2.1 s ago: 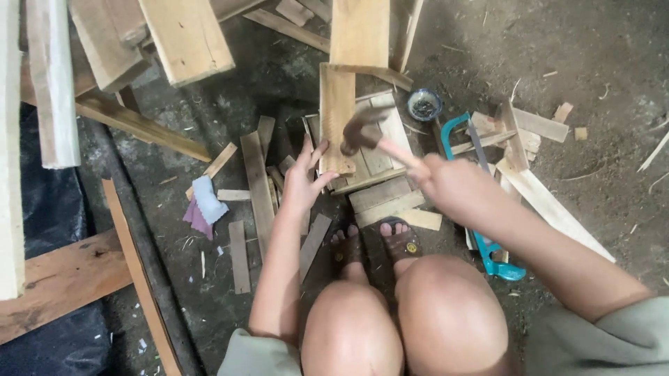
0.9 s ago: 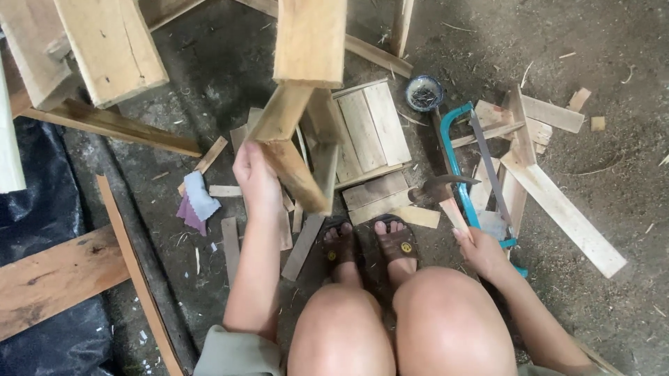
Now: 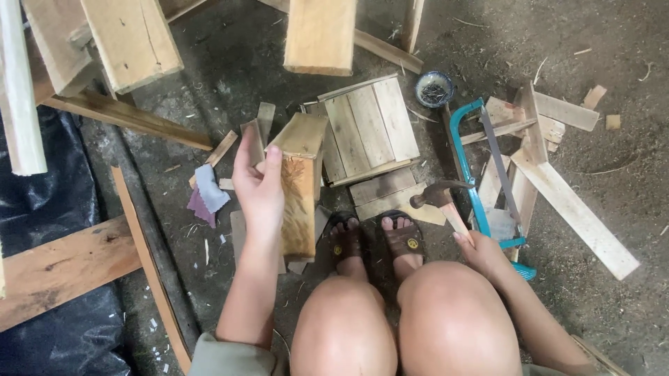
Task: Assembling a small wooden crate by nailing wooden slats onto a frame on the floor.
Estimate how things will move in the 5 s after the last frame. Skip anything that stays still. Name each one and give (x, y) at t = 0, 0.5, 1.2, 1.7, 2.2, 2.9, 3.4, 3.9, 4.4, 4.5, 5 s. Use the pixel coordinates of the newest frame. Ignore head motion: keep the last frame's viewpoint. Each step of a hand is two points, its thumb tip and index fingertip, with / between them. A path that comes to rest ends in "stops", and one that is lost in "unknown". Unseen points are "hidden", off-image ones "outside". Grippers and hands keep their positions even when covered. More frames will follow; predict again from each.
claw hammer: (451, 212) (450, 216) (464, 231) (458, 238) (450, 230) stops
square wooden crate frame: (298, 186) (321, 174) (337, 132) (347, 156) (340, 158) (345, 170) (345, 159) (358, 142) (363, 134) (363, 134) (363, 129)
left hand: (270, 154)/(239, 136) (272, 165)/(220, 128) (380, 173)/(393, 152) (390, 201)/(403, 182) (296, 178)/(268, 169) (312, 184)/(304, 179) (308, 187)/(301, 177) (325, 176)/(318, 177) (320, 154)/(310, 155) (323, 156)/(312, 157) (338, 184)/(327, 156)
right hand: (458, 234)/(464, 248) (456, 238)/(462, 249) (468, 251)/(475, 262) (458, 257)/(464, 270) (437, 246)/(446, 261) (443, 244)/(460, 256) (380, 184)/(393, 161) (408, 154)/(408, 139) (418, 138)/(426, 118) (417, 165)/(432, 125) (413, 173)/(423, 156)

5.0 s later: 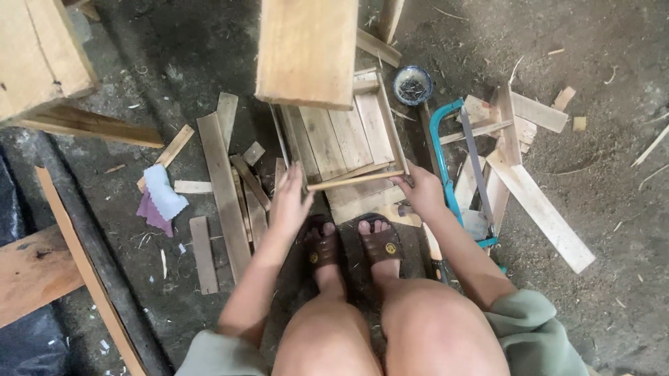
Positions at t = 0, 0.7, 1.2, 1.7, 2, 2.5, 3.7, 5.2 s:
short grey wooden slat: (283, 247) (283, 247) (283, 247) (283, 247) (283, 247) (283, 247) (283, 247) (291, 136)
left hand: (313, 193)/(300, 163) (310, 192)/(293, 165) (323, 198)/(287, 151) (315, 192)/(305, 170) (313, 195)/(307, 174) (314, 196)/(312, 170) (214, 273)/(191, 263) (311, 159)/(293, 160)
right hand: (393, 180)/(403, 161) (391, 175)/(398, 163) (400, 179)/(382, 130) (402, 177)/(382, 137) (398, 176)/(379, 134) (399, 178)/(379, 134) (365, 263)/(371, 265) (370, 254)/(371, 257)

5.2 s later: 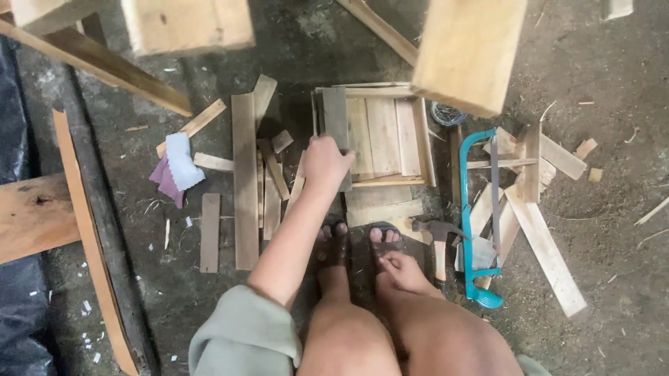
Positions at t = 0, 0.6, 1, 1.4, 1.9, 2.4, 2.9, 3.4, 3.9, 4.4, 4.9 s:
left hand: (352, 154)/(332, 152) (352, 154)/(330, 149) (351, 155)/(330, 149) (354, 156)/(331, 149) (358, 157)/(335, 153) (352, 157)/(329, 151) (353, 157)/(331, 154) (351, 159)/(322, 146) (349, 159)/(319, 141) (362, 156)/(326, 135) (368, 164)/(329, 158)
right hand: (382, 259)/(382, 262) (382, 264)/(381, 264) (383, 264)/(381, 264) (383, 262)/(381, 263) (383, 262)/(382, 263) (384, 262)/(382, 262) (384, 262)/(383, 262) (381, 264)/(381, 263) (380, 263)/(380, 263) (440, 198)/(451, 176) (431, 195)/(432, 174)

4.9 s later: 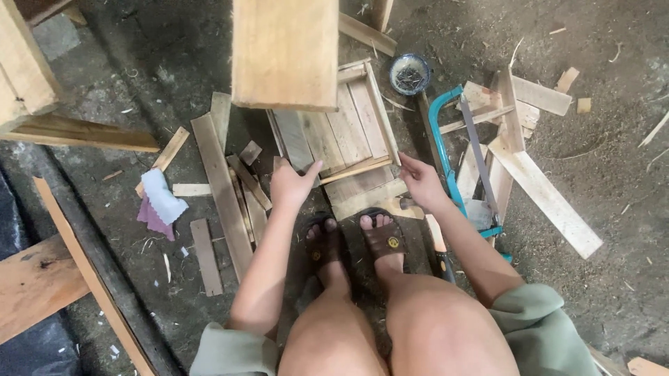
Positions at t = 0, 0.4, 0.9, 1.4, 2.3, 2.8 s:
square wooden crate frame: (332, 123) (326, 125) (314, 132) (301, 147) (298, 134) (288, 132)
short grey wooden slat: (295, 138) (282, 142) (270, 173) (263, 179) (258, 182) (258, 182)
left hand: (324, 161)/(289, 163) (304, 165)/(273, 158) (272, 171)/(273, 171) (271, 177)/(265, 185) (322, 188)/(317, 187) (312, 186)/(311, 181)
right hand: (404, 173)/(401, 151) (402, 166)/(403, 147) (372, 173)/(380, 138) (344, 188)/(331, 174) (331, 200)/(331, 184) (325, 199)/(323, 185)

